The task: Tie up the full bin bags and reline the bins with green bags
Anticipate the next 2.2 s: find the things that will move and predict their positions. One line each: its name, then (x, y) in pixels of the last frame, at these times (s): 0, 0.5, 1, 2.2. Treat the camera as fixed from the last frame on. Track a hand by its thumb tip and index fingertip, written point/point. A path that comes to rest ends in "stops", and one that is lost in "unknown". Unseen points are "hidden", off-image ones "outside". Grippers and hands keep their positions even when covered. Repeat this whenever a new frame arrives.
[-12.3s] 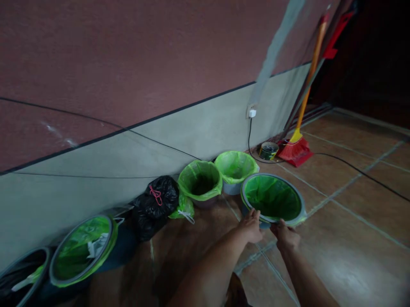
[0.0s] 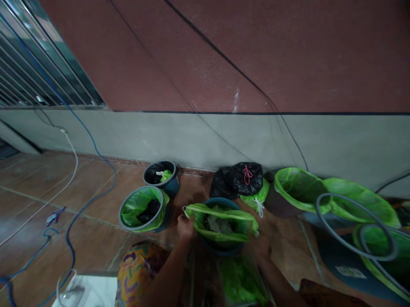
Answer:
left hand: (191, 217)/(187, 216) (190, 218)/(193, 217) (194, 212)/(189, 207) (220, 205)/(220, 212)

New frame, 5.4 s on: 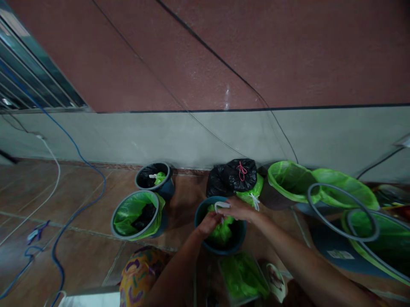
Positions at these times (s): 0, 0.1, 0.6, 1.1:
left hand: (225, 212)/(224, 222) (224, 210)/(222, 222) (227, 214)/(226, 216) (225, 227)/(226, 227)
right hand: (219, 211)/(222, 212) (226, 219)/(226, 217) (227, 234)/(227, 240) unknown

